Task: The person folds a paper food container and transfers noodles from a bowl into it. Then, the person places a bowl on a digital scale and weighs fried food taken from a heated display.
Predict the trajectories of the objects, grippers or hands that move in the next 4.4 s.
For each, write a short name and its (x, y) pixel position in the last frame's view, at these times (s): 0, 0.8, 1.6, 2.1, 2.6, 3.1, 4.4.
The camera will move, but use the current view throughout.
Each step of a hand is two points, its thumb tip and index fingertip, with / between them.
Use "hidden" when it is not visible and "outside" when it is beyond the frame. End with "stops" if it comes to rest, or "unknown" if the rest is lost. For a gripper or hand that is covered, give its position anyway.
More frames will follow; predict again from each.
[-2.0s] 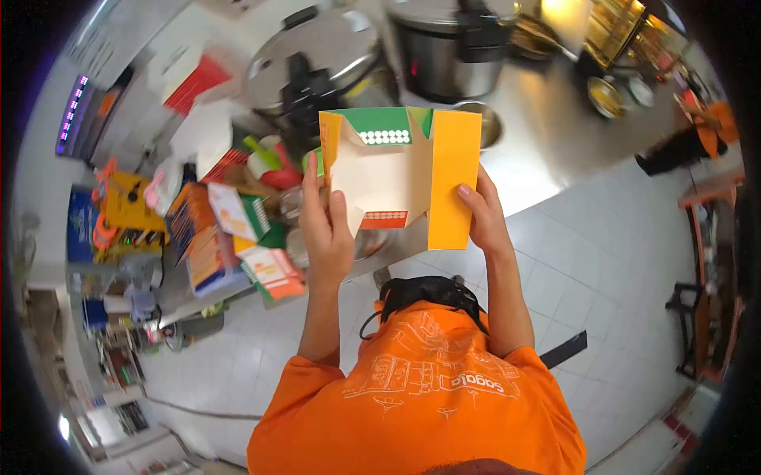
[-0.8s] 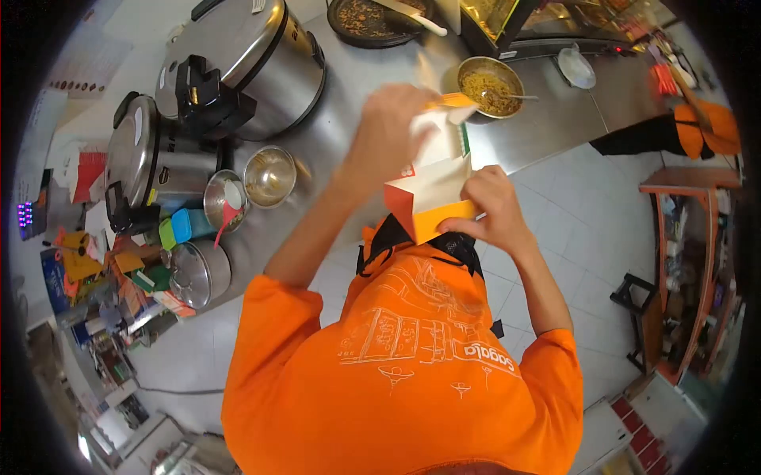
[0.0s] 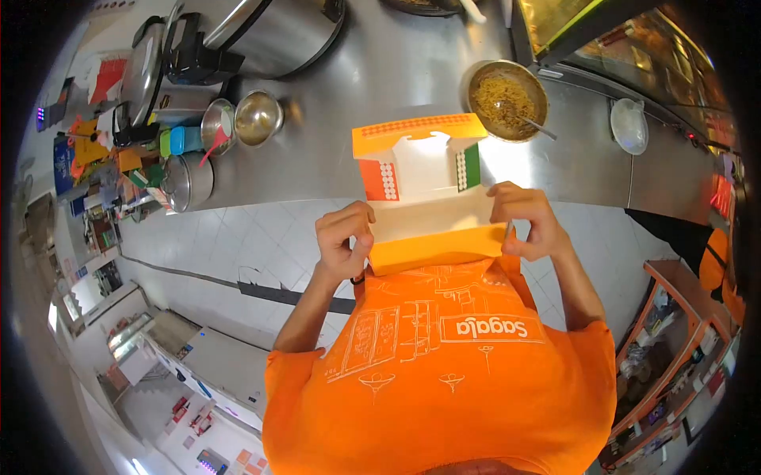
orange paper food box: (428, 192) (417, 139) (396, 120) (405, 140) (408, 140) (387, 104) (370, 95)
left hand: (372, 234)/(360, 241) (254, 206)/(308, 178) (391, 111)/(344, 91) (337, 107)/(335, 89) (337, 108)/(334, 83) (320, 84)/(326, 77) (350, 124)/(341, 119)
right hand: (499, 253)/(500, 231) (512, 145)/(490, 156) (461, 107)/(459, 88) (429, 118)/(463, 82) (456, 116)/(457, 90) (424, 112)/(453, 76) (525, 121)/(533, 133)

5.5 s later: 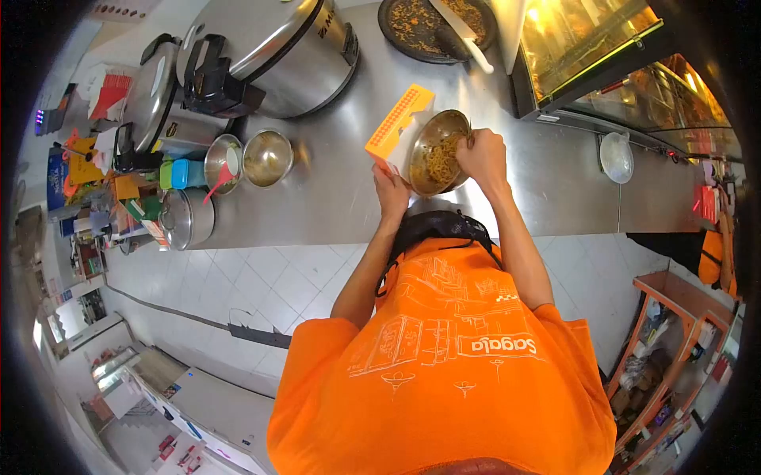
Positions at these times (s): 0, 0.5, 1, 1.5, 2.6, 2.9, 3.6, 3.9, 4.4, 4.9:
orange paper food box: (398, 133) (405, 138) (406, 149) (429, 147) stops
steel noodle bowl: (439, 153) (429, 148) (432, 163) (422, 174) (409, 172) (401, 164) (398, 158) (402, 174) stops
metal fork: hidden hidden hidden hidden (438, 157) hidden hidden hidden hidden (419, 175)
left hand: (392, 169)/(382, 165) (409, 176)/(419, 185) (415, 182)/(419, 175) (395, 181)/(395, 181) (382, 183)/(379, 191) (392, 178)/(388, 178) (396, 180)/(389, 178) (384, 183)/(379, 183) stops
right hand: (463, 138)/(470, 147) (438, 130)/(448, 131) (433, 132)/(442, 130) (457, 156)/(459, 157) (435, 177)/(437, 179) (424, 189)/(428, 188) (407, 185)/(410, 185) (428, 164)/(432, 166) (426, 185)/(428, 185) (421, 184)/(424, 183)

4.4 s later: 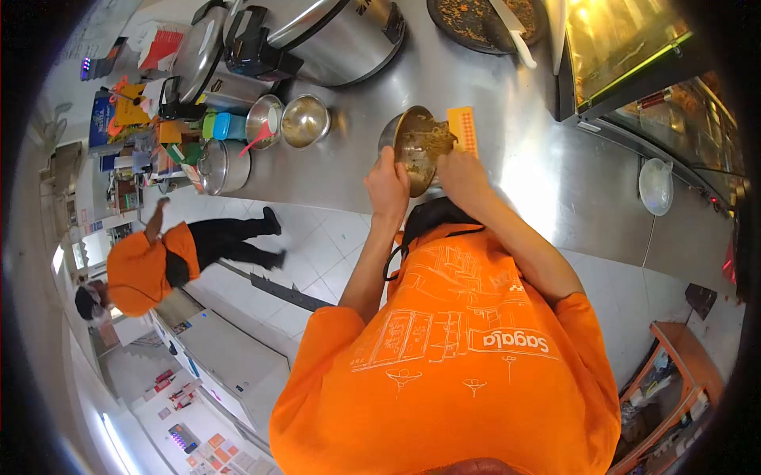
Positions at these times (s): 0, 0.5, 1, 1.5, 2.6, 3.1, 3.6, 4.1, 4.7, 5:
steel noodle bowl: (411, 150) (414, 154) (406, 166) (409, 162) (392, 147) (382, 80) (433, 71) (430, 65) (440, 66) (440, 66)
metal fork: hidden (433, 154) (425, 164) (417, 175) (410, 163) hidden hidden hidden hidden hidden
left hand: (396, 162)/(392, 163) (398, 163)/(394, 161) (384, 173)/(381, 172) (386, 167)/(382, 164) (358, 162)/(352, 172) (357, 118)/(351, 109) (393, 81)/(392, 78) (392, 67)/(399, 81) (353, 112)/(347, 121) (371, 158)/(362, 162)
right hand: (446, 170)/(448, 170) (441, 167)/(445, 167) (447, 170)/(449, 168) (433, 188)/(435, 184) (420, 176)/(424, 170) (471, 135)/(474, 114) (555, 207)/(564, 200) (567, 249)/(576, 244) (572, 263)/(573, 258) (570, 256)/(566, 253)

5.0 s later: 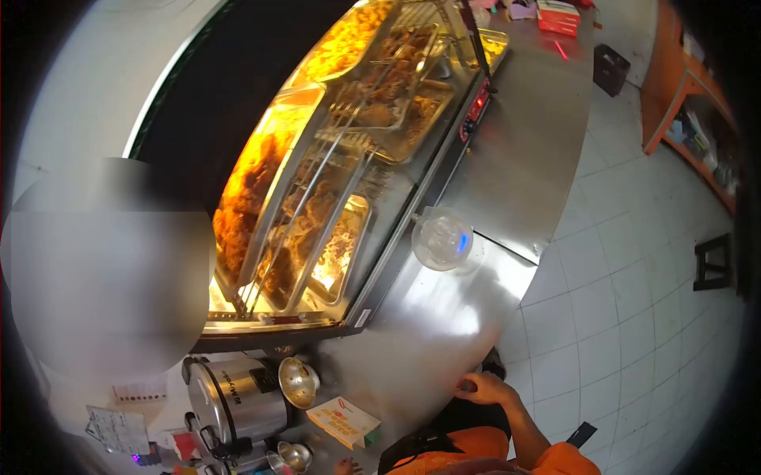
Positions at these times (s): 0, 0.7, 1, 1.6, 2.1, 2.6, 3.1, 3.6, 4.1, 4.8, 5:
orange paper food box: (344, 423) (342, 420) (354, 414) (351, 415) (355, 405) (336, 418) (376, 391) stops
left hand: (341, 447)/(344, 450) (322, 419)/(324, 411) (343, 426)/(346, 422) (350, 436)/(344, 432) (358, 430)/(348, 420) (352, 429)/(342, 419) (375, 427)/(371, 419) (360, 451)/(361, 448) (373, 456)/(380, 457) (405, 446)/(409, 452) (434, 416)/(435, 424)
right hand: (455, 394)/(461, 387) (401, 415)/(409, 409) (390, 427)/(395, 419) (361, 399)/(361, 387) (363, 387)/(366, 383) (339, 408)/(344, 406) (416, 365)/(419, 353) (371, 431)/(374, 422) (372, 448)/(375, 436) (424, 243)/(433, 231) (434, 236)/(443, 227)

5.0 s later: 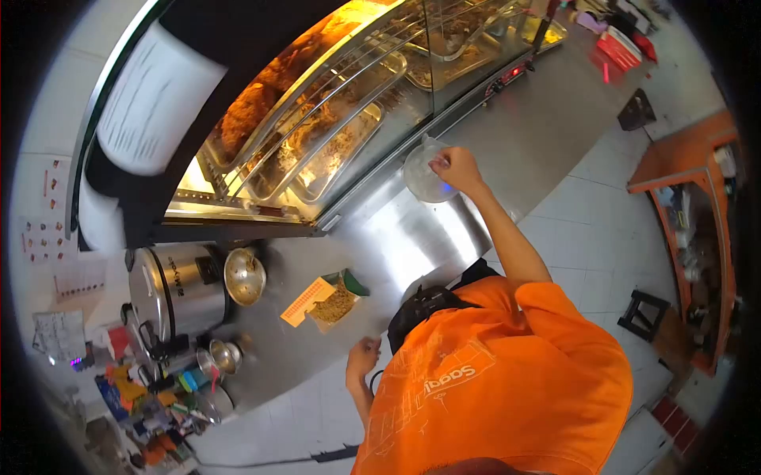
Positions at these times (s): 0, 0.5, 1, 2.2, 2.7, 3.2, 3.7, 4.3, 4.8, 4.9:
clear plastic bowl: (429, 173) (429, 173) (437, 170) (439, 190) stops
digital scale with blue display: (445, 188) (445, 188) (446, 184) (458, 218) stops
clear plastic glove: (430, 157) (525, 182) (523, 179) (475, 194) (495, 183) (502, 192) (512, 192) (506, 191) (512, 201) (512, 202)
clear plastic glove: hidden (445, 176) (445, 176) (445, 176) (445, 176) (445, 176) (445, 176) (439, 186) (252, 295) (225, 290)
left hand: (377, 338)/(375, 346) (464, 200)/(456, 192) (432, 177)/(422, 163) (461, 220)/(433, 198) (459, 219)/(440, 205) (467, 245)/(461, 233) (449, 194)/(434, 184) (434, 200)/(431, 201) (233, 300)/(233, 303) (212, 290)/(210, 296)
right hand: (431, 168)/(442, 164) (536, 177)/(532, 178) (541, 177)/(527, 177) (482, 199)/(472, 182) (505, 188)/(496, 167) (509, 183)/(502, 181) (524, 184)/(516, 186) (521, 178)/(515, 179) (521, 187)/(521, 186) (517, 195)/(520, 191)

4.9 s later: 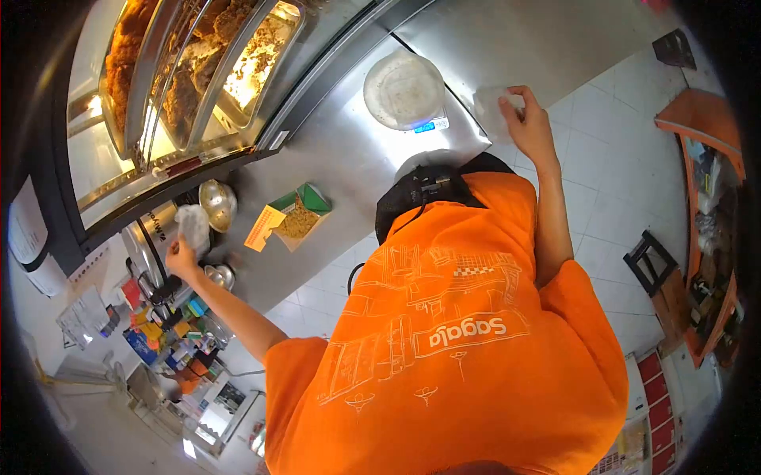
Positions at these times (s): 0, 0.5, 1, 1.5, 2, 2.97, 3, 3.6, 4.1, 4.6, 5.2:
clear plastic glove: (496, 110) (473, 124) (464, 118) (472, 114) (484, 95) (485, 97) (483, 92) (526, 37) hidden hidden outside
clear plastic glove: (193, 229) (215, 194) hidden hidden hidden hidden hidden hidden hidden hidden hidden
left hand: (180, 233)/(181, 238) (219, 183)/(216, 186) (282, 219)/(280, 219) (485, 184)/(475, 158) (474, 134)/(471, 128) (495, 163)/(497, 156) (497, 163)/(499, 157) (486, 153)/(480, 129) (380, 185)/(373, 174) (373, 197)/(366, 191) (383, 191)/(375, 183)
right hand: (502, 102)/(508, 97) (466, 144)/(451, 126) (460, 136)/(450, 128) (482, 119)/(481, 101) (499, 119)/(508, 95) (531, 68)/(465, 63) (534, 68)/(467, 60) (553, 14)/outside unknown

